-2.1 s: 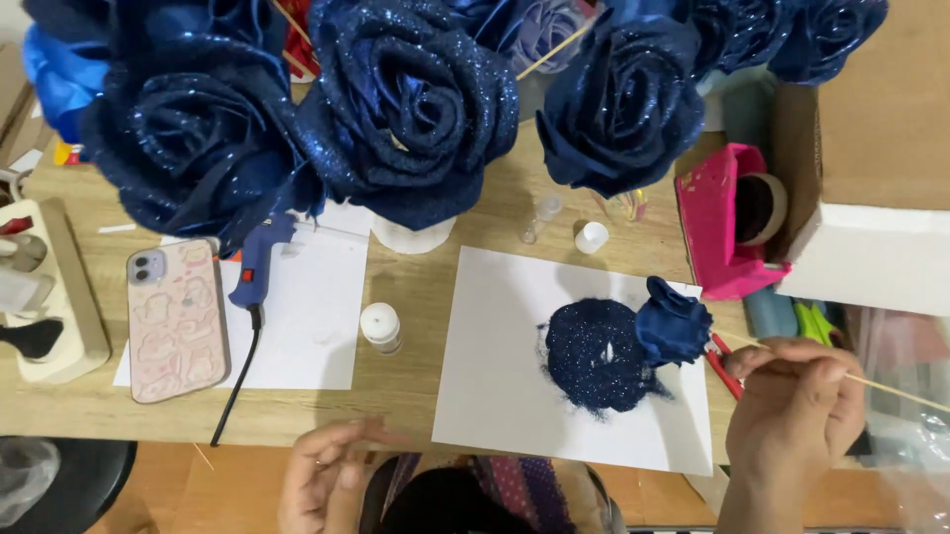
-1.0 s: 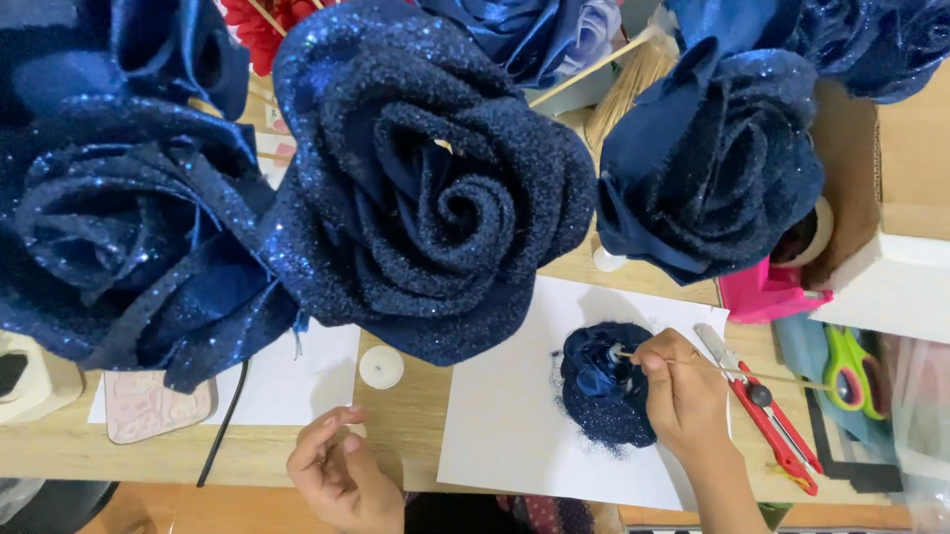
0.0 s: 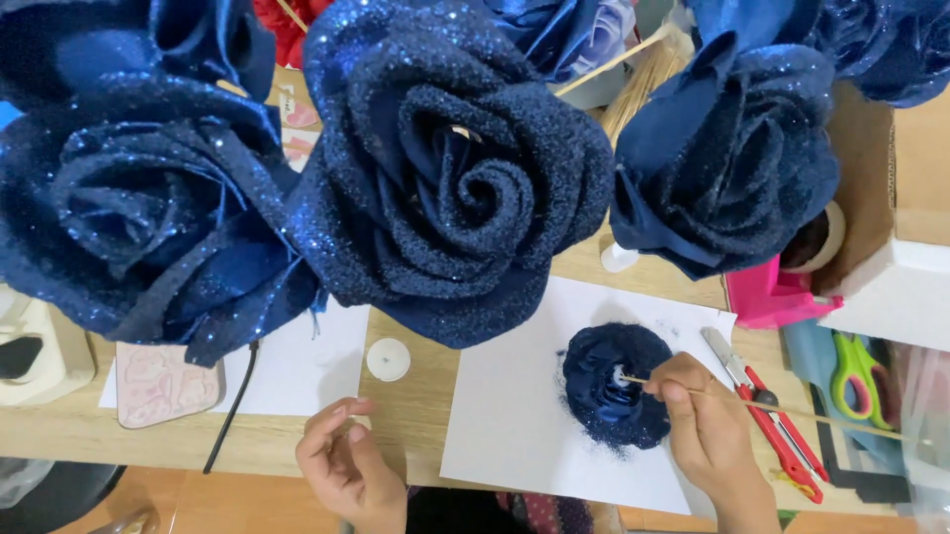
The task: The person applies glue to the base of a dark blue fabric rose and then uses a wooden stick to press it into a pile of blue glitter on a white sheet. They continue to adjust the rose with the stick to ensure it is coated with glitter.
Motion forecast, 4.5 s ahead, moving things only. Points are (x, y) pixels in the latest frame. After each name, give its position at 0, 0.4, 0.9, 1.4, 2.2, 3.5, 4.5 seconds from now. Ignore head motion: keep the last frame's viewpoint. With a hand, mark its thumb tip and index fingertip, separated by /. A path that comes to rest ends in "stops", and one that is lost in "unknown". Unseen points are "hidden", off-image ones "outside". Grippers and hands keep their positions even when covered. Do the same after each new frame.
dark blue fabric rose on a wooden stick: (607, 377) (612, 383) (629, 390) (637, 395) (637, 405) (612, 391) (637, 375)
right hand: (672, 385)/(651, 391) (678, 399)/(655, 404) (700, 408)/(667, 399) (711, 398)/(679, 406) (709, 400)/(687, 420) (657, 374)/(645, 391) (707, 355)/(685, 373)

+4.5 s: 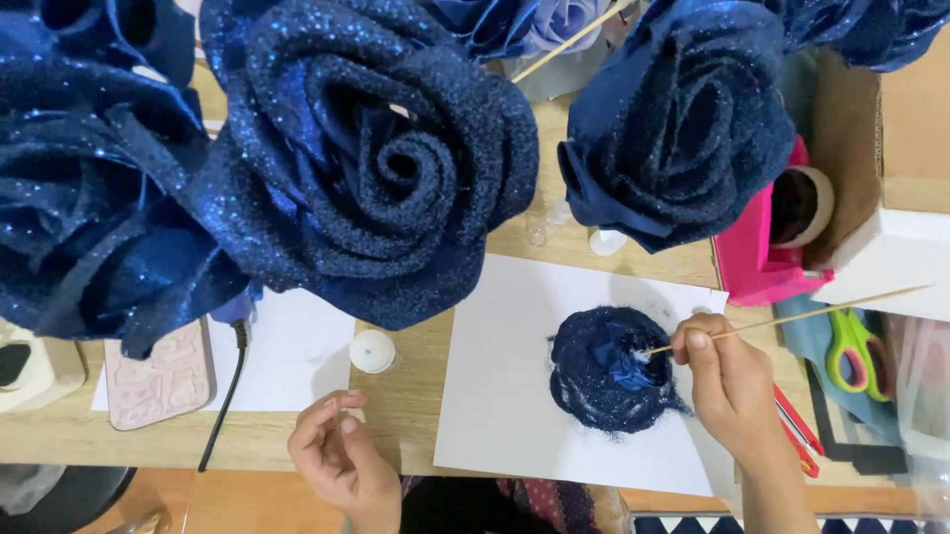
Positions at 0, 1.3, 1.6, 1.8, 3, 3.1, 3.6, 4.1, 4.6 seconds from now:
dark blue fabric rose on a wooden stick: (628, 357) (621, 381) (611, 376) (605, 374) (653, 364) (653, 363) (627, 358) (619, 355) (612, 349)
right hand: (696, 334)/(676, 354) (682, 365)/(663, 380) (672, 364)/(652, 377) (663, 360)/(644, 375) (746, 357)/(719, 371) (744, 357)/(716, 371) (684, 342)/(671, 356) (676, 353)/(667, 366) (658, 354)/(651, 361)

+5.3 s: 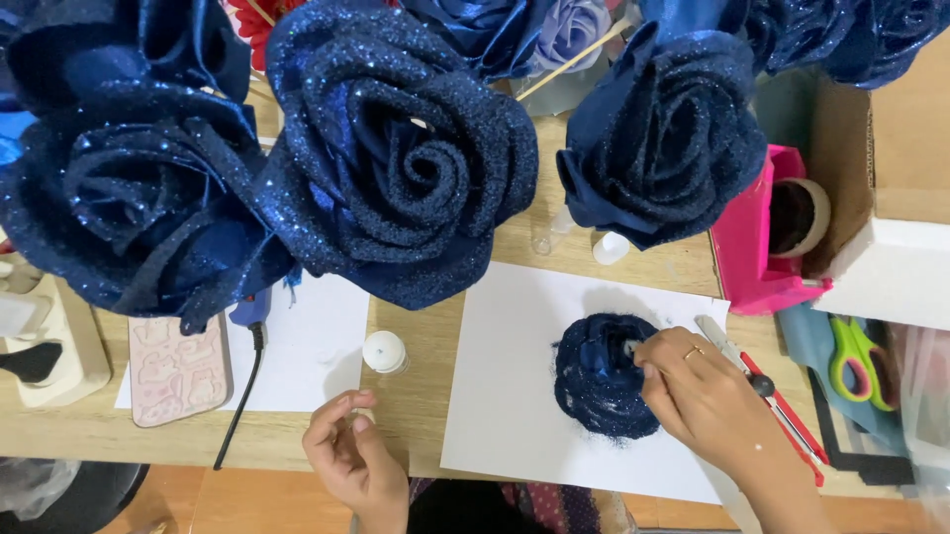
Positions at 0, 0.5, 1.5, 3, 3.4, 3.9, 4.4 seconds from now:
dark blue fabric rose on a wooden stick: (610, 349) (610, 349) (597, 337) (598, 335) (602, 338) (627, 352) (661, 351)
right hand: (655, 366)/(648, 367) (656, 371)/(648, 370) (649, 372)/(634, 366) (648, 400)/(625, 385) (681, 405)/(634, 394) (691, 420)/(674, 395) (734, 418)/(745, 370)

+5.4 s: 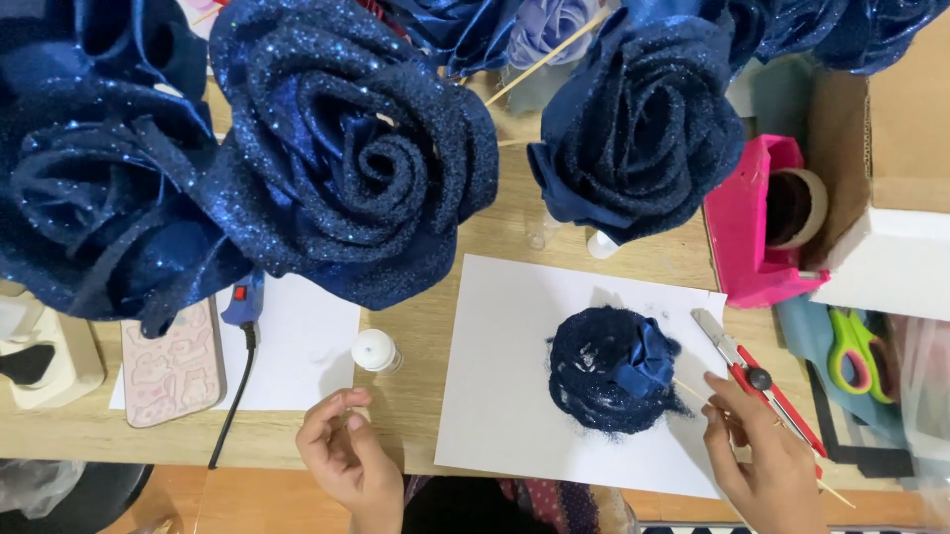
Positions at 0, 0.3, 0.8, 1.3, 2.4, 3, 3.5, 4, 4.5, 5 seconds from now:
dark blue fabric rose on a wooden stick: (644, 357) (640, 361) (653, 345) (653, 342) (657, 369) (657, 369) (716, 407) (637, 370) (590, 371) (596, 376)
right hand: (716, 418)/(702, 393) (714, 417)/(695, 392) (724, 412)/(713, 380) (723, 407)/(718, 381) (721, 415)/(742, 378) (722, 411)/(715, 389) (743, 433)/(742, 403) (756, 388)/(716, 372) (679, 386)/(636, 371) (676, 389)/(644, 372)

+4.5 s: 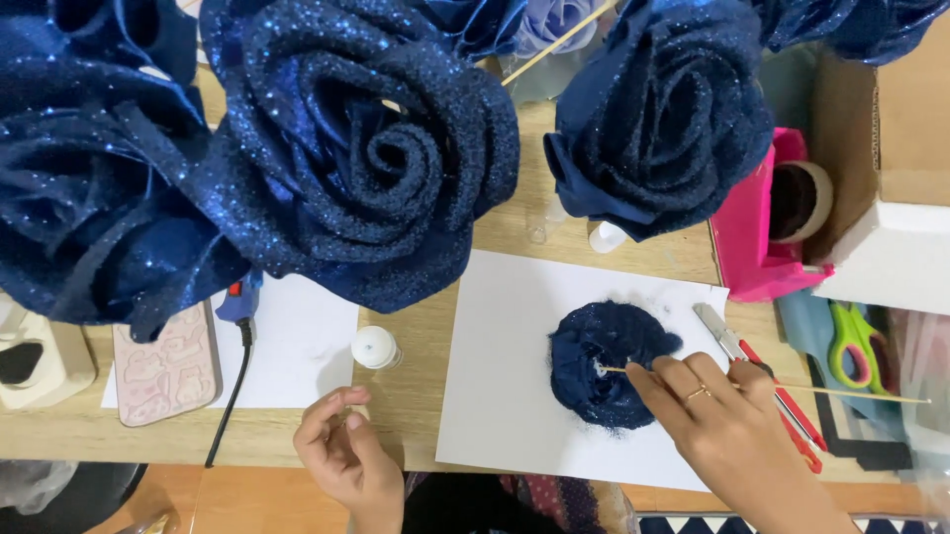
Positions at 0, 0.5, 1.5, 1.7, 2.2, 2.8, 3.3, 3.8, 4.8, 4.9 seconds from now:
dark blue fabric rose on a wooden stick: (594, 366) (600, 372) (616, 363) (649, 358) (690, 356) (673, 352) (663, 362) (655, 365) (657, 349) (660, 343)
left hand: (349, 417)/(338, 402) (350, 415)/(339, 401) (352, 416)/(342, 401) (351, 416)/(342, 400) (354, 413)/(345, 399) (353, 414)/(343, 401) (353, 413)/(343, 400) (351, 413)/(342, 400) (355, 416)/(345, 403) (379, 434)/(366, 424)
right hand: (684, 382)/(640, 367) (680, 385)/(649, 368) (737, 375)/(702, 358) (761, 409)/(735, 375) (782, 426)/(797, 365) (756, 410)/(740, 399) (739, 414)/(724, 399) (728, 417)/(720, 390) (729, 416)/(703, 393) (721, 415)/(701, 394)

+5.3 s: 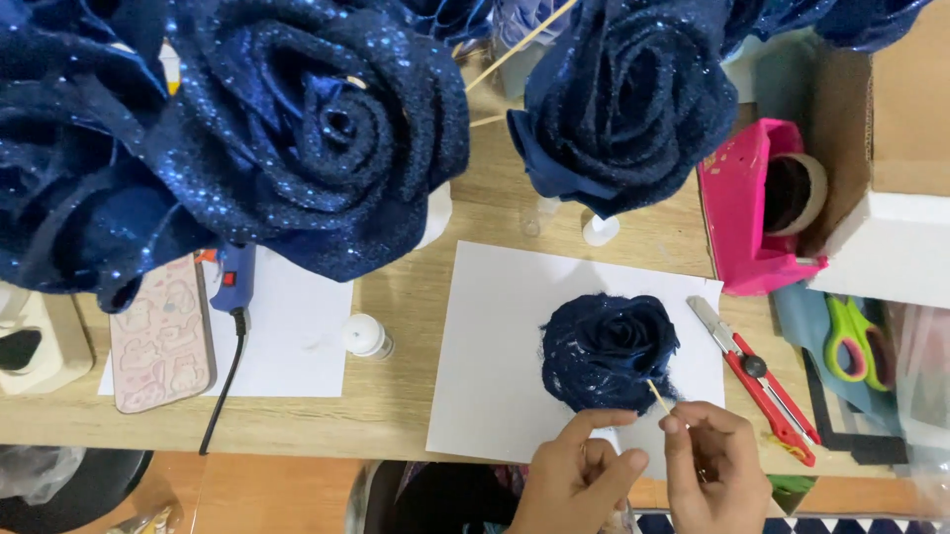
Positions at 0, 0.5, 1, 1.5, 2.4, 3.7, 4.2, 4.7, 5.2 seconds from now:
dark blue fabric rose on a wooden stick: (631, 338) (623, 349) (646, 346) (667, 338) (651, 340) (631, 342) (667, 333) (661, 334) (627, 342)
left hand: (639, 450)/(633, 420) (653, 387)/(659, 415) (635, 391)/(644, 451) (618, 400)/(648, 396) (621, 394)/(631, 396) (629, 379)/(621, 398) (600, 386)/(602, 398) (524, 396)/(529, 417) (645, 423)/(644, 424)
right hand: (669, 420)/(679, 415) (656, 432)/(664, 428) (669, 428)/(677, 419) (684, 423)/(692, 415) (669, 425)/(676, 416) (657, 433)/(671, 416) (679, 424)/(698, 412) (679, 421)/(690, 407) (647, 431)/(661, 408)

